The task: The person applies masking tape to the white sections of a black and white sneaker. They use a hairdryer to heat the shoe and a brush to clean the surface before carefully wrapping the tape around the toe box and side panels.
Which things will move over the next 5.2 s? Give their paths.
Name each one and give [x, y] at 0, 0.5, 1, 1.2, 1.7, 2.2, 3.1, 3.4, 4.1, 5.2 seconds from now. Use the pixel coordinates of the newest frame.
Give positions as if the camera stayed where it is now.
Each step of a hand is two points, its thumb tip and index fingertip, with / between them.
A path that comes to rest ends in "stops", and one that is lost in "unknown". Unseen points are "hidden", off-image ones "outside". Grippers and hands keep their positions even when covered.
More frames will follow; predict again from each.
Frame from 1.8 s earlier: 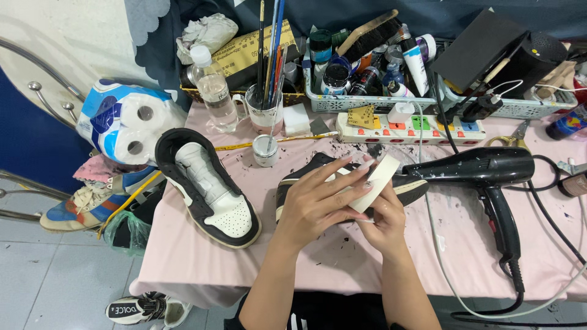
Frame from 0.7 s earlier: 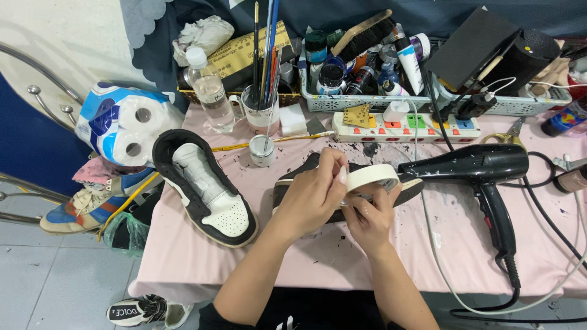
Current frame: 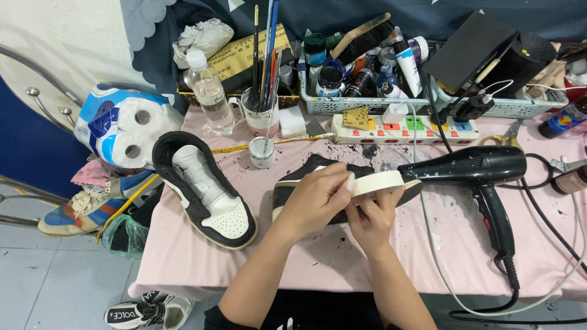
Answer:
roll of cream masking tape: [375, 185] [374, 190] [369, 189] [371, 192] [371, 192] [370, 194] [371, 188] [371, 188] [365, 187] [363, 186]
left hand: [352, 184]/[344, 189] [346, 192]/[342, 190] [341, 200]/[337, 194] [340, 198]/[337, 195] [342, 202]/[338, 195] [339, 203]/[339, 199] [341, 181]/[337, 192] [343, 182]/[337, 198] [336, 177]/[335, 192] [330, 180]/[325, 178]

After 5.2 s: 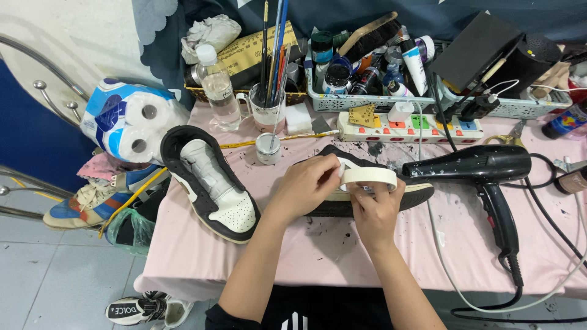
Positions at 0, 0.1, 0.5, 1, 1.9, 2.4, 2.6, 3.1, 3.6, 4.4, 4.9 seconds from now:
roll of cream masking tape: [369, 180] [369, 178] [385, 162] [375, 163] [392, 166] [437, 155] [424, 167] [479, 155] [452, 173] [456, 161] [454, 163]
left hand: [337, 173]/[332, 171] [337, 175]/[329, 173] [334, 169]/[328, 176] [357, 184]/[349, 148] [360, 165]/[363, 152] [367, 166]/[367, 152] [362, 164]/[363, 150] [368, 171]/[370, 156] [353, 175]/[349, 165] [352, 188]/[343, 188] [353, 187]/[341, 190]
right hand: [354, 192]/[349, 184] [354, 192]/[349, 184] [363, 185]/[364, 174] [363, 193]/[362, 183] [413, 168]/[447, 149] [429, 163]/[433, 146] [480, 174]/[497, 149] [464, 166]/[455, 143] [419, 173]/[428, 171] [408, 174]/[422, 171] [406, 177]/[422, 172]

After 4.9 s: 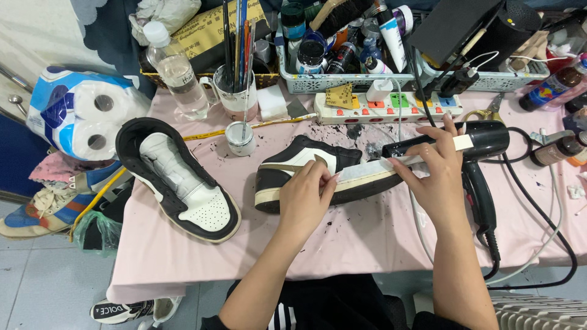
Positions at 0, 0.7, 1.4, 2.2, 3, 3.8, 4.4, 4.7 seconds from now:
roll of cream masking tape: [442, 148] [450, 166] [453, 174] stops
left hand: [338, 178]/[325, 182] [342, 195]/[332, 196] [345, 199]/[335, 201] [346, 199]/[334, 200] [343, 197]/[330, 198] [337, 203]/[329, 191] [348, 200]/[338, 181] [372, 183]/[368, 158]
right hand: [392, 164]/[409, 158] [399, 176]/[415, 173] [409, 186]/[427, 186] [404, 187]/[423, 188] stops

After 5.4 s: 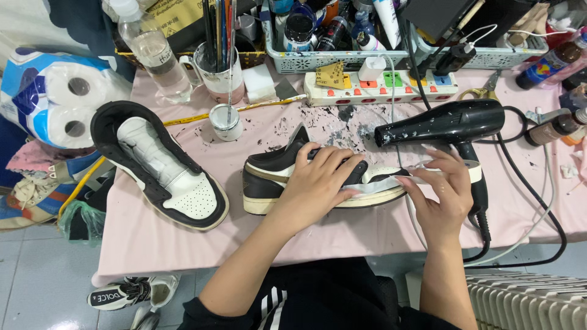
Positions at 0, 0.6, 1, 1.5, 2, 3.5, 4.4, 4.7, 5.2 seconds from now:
roll of cream masking tape: [449, 173] [453, 174] [444, 171] [445, 173] [442, 174] [543, 181] [506, 169] [515, 165] [511, 163]
black and white sneaker with brown swoosh: [323, 177] [322, 178] [322, 178] [322, 180] [324, 186] [339, 182] [347, 181] stops
left hand: [358, 195]/[359, 155] [363, 188]/[354, 155] [369, 190]/[354, 158] [384, 190]/[376, 156] [375, 216]/[381, 168] [371, 222]/[390, 176] [381, 222]/[399, 220] [380, 222]/[402, 226] [381, 225]/[404, 230]
right hand: [398, 178]/[415, 170] [405, 176]/[421, 174] [399, 176]/[411, 171] [397, 178]/[409, 171] [427, 170]/[458, 152] [437, 195]/[471, 192] [440, 192]/[457, 176] [441, 190]/[463, 183] [441, 190]/[464, 187]

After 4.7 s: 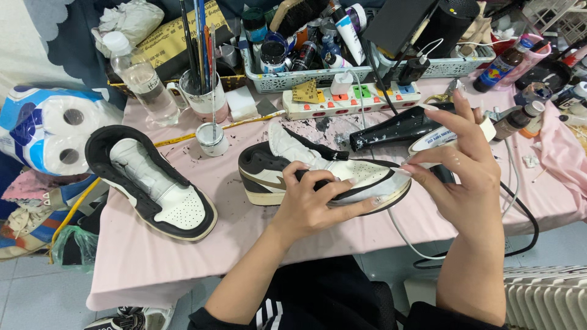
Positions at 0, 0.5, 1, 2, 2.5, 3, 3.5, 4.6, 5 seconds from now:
roll of cream masking tape: [451, 139] [450, 139] [437, 154] [471, 159] [442, 155] [445, 147] [442, 151] [375, 126] [388, 158]
black and white sneaker with brown swoosh: [324, 172] [324, 172] [327, 173] [321, 172] [325, 171] [331, 162] [334, 165] [288, 128] [297, 149]
left hand: [356, 206]/[373, 206] [357, 209]/[375, 209] [358, 215]/[377, 220] [351, 208]/[378, 220] [359, 216]/[374, 224] [356, 200]/[370, 209] [354, 204]/[368, 215] [309, 177]/[304, 138] [327, 205]/[323, 175]
right hand: [400, 170]/[415, 160] [401, 169]/[416, 163] [407, 172]/[419, 170] [412, 188]/[438, 177] [408, 176]/[423, 170] [417, 158]/[533, 162] [418, 167]/[407, 170] [346, 144]/[335, 142] [354, 173]/[357, 175]

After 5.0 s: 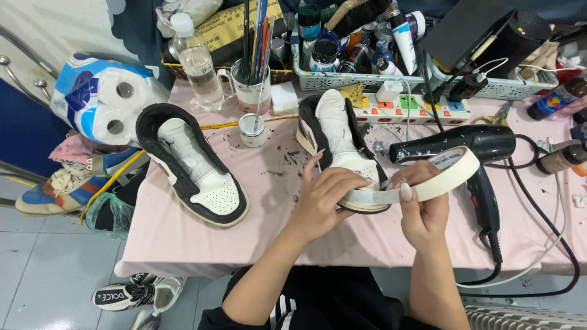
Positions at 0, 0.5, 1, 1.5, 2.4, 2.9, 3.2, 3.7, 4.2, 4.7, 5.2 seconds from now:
roll of cream masking tape: [439, 174] [456, 215] [455, 209] [458, 210] [464, 212] [465, 210] [459, 209] [451, 203] [440, 199] [411, 181] [384, 192]
black and white sneaker with brown swoosh: [340, 150] [345, 156] [345, 155] [344, 156] [344, 156] [343, 154] [343, 154] [342, 155] [342, 157] [335, 159] [305, 159]
left hand: [362, 211]/[365, 180] [368, 218]/[366, 190] [367, 217]/[367, 191] [366, 217]/[366, 191] [362, 217]/[362, 194] [364, 216]/[360, 196] [363, 215]/[361, 208] [362, 214]/[360, 208] [357, 214]/[365, 213] [344, 215]/[348, 211] [331, 226]/[318, 196]
right hand: [399, 184]/[402, 186] [389, 214]/[402, 208] [389, 209]/[405, 207] [390, 208]/[406, 204] [397, 208]/[414, 207] [402, 204]/[418, 211] [403, 201]/[415, 210] [393, 198]/[408, 202] [387, 200]/[402, 190] [375, 184]/[379, 172] [334, 192]/[333, 180]

